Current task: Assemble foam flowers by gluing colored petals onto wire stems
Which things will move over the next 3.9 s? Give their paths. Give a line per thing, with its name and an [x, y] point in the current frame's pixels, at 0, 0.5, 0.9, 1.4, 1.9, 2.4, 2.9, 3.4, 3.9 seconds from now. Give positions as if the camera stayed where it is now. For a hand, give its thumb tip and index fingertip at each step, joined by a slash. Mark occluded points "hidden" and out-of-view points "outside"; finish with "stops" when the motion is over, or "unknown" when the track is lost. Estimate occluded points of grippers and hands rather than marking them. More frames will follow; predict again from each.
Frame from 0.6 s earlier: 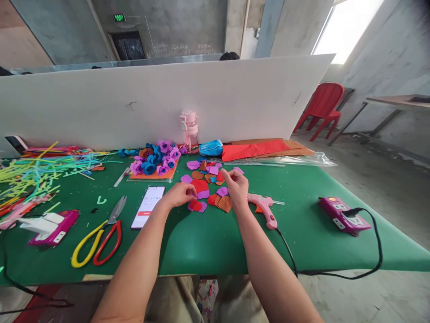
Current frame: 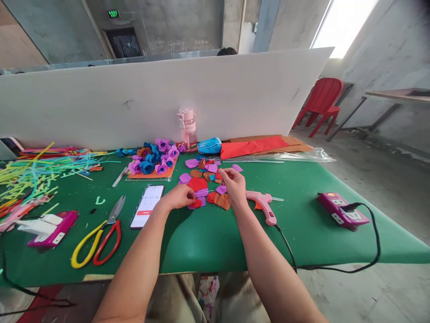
red foam petal: [195, 204] [198, 185] [196, 191] [201, 194] [202, 194] [211, 208] [215, 223] [209, 219] [209, 223]
thin wire stem: [222, 170] [227, 169] [232, 179] hidden hidden hidden hidden hidden hidden
left hand: [192, 201]/[194, 204] [197, 194]/[198, 195] [196, 192]/[196, 193] [199, 197]/[201, 195] [198, 194]/[200, 196] [211, 209]/[207, 208] [218, 222]/[215, 222] [209, 217]/[206, 218] [208, 220]/[207, 222]
right hand: [221, 168]/[220, 172] [226, 166]/[225, 171] [231, 180]/[228, 183] [215, 228]/[213, 234] [215, 229]/[213, 234] [220, 221]/[220, 210] [217, 226]/[220, 229] [270, 213]/[273, 213] [268, 212]/[274, 218]

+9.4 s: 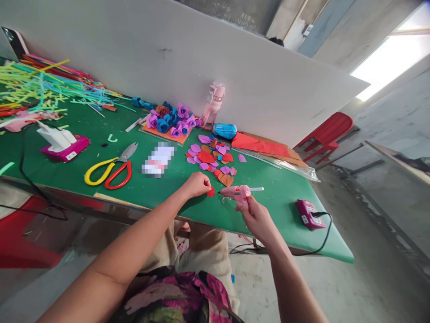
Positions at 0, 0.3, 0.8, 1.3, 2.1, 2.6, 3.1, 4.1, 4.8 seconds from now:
pink hot glue gun: [239, 194] [233, 194] [235, 194] [242, 192] [237, 194] [229, 194] [231, 195] [261, 193] [263, 190]
red foam petal: [211, 192] [210, 191] [211, 192] [211, 192] [211, 191] [210, 191] [210, 192] [211, 190] [220, 154]
left hand: [208, 189]/[210, 191] [208, 189]/[210, 191] [208, 188]/[209, 191] [208, 188]/[210, 191] [208, 188]/[210, 191] [209, 190]/[209, 192] [209, 189]/[209, 192] [210, 187]/[210, 188] [222, 152]/[219, 152]
right hand: [238, 202]/[236, 207] [234, 204]/[231, 207] [235, 202]/[233, 206] [241, 201]/[238, 205] [237, 203]/[234, 206] [230, 203]/[228, 207] [232, 204]/[229, 207] [260, 197]/[254, 199] [265, 183]/[266, 194]

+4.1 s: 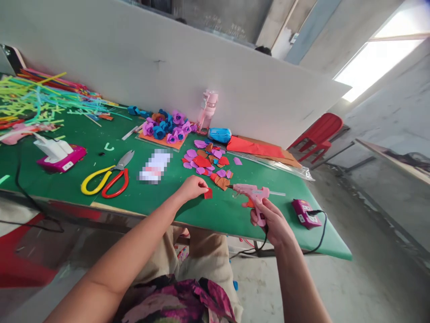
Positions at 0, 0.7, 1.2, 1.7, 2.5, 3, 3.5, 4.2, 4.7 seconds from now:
red foam petal: [208, 194] [215, 158] [207, 165] [214, 162] [228, 156] stops
left hand: [207, 191]/[207, 193] [216, 156]/[213, 157] [207, 163]/[206, 165] [212, 155]/[212, 161] [220, 165]/[220, 168] [219, 165]/[220, 166] [220, 165]/[221, 167] stops
right hand: [255, 199]/[250, 201] [260, 185]/[262, 195] [208, 163]/[206, 168] unknown

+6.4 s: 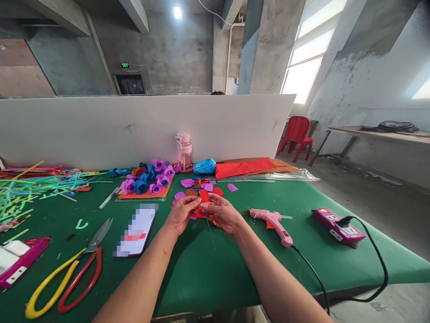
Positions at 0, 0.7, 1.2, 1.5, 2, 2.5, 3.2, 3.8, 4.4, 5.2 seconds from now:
left hand: [203, 200]/[202, 201] [201, 199]/[200, 201] [202, 198]/[202, 200] [203, 199]/[202, 199] [202, 199]/[200, 199] [200, 198]/[197, 198] [200, 198]/[196, 198] [200, 198]/[197, 199] [199, 198]/[195, 200] [199, 198]/[193, 200]
right hand: [203, 206]/[205, 197] [199, 203]/[203, 203] [202, 200]/[204, 204] [203, 201]/[203, 203] [201, 202]/[203, 203] [200, 204]/[199, 207] [200, 204]/[200, 208] stops

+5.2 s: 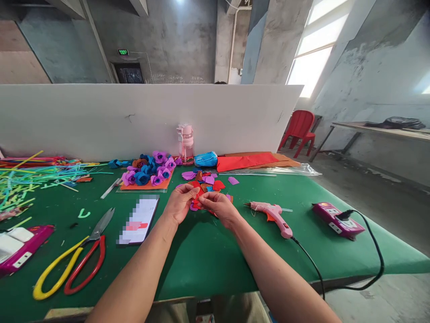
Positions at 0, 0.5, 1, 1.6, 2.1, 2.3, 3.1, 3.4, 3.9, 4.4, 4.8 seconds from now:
thin wire stem: hidden hidden hidden hidden hidden hidden hidden hidden [198, 196] [203, 207] [198, 200]

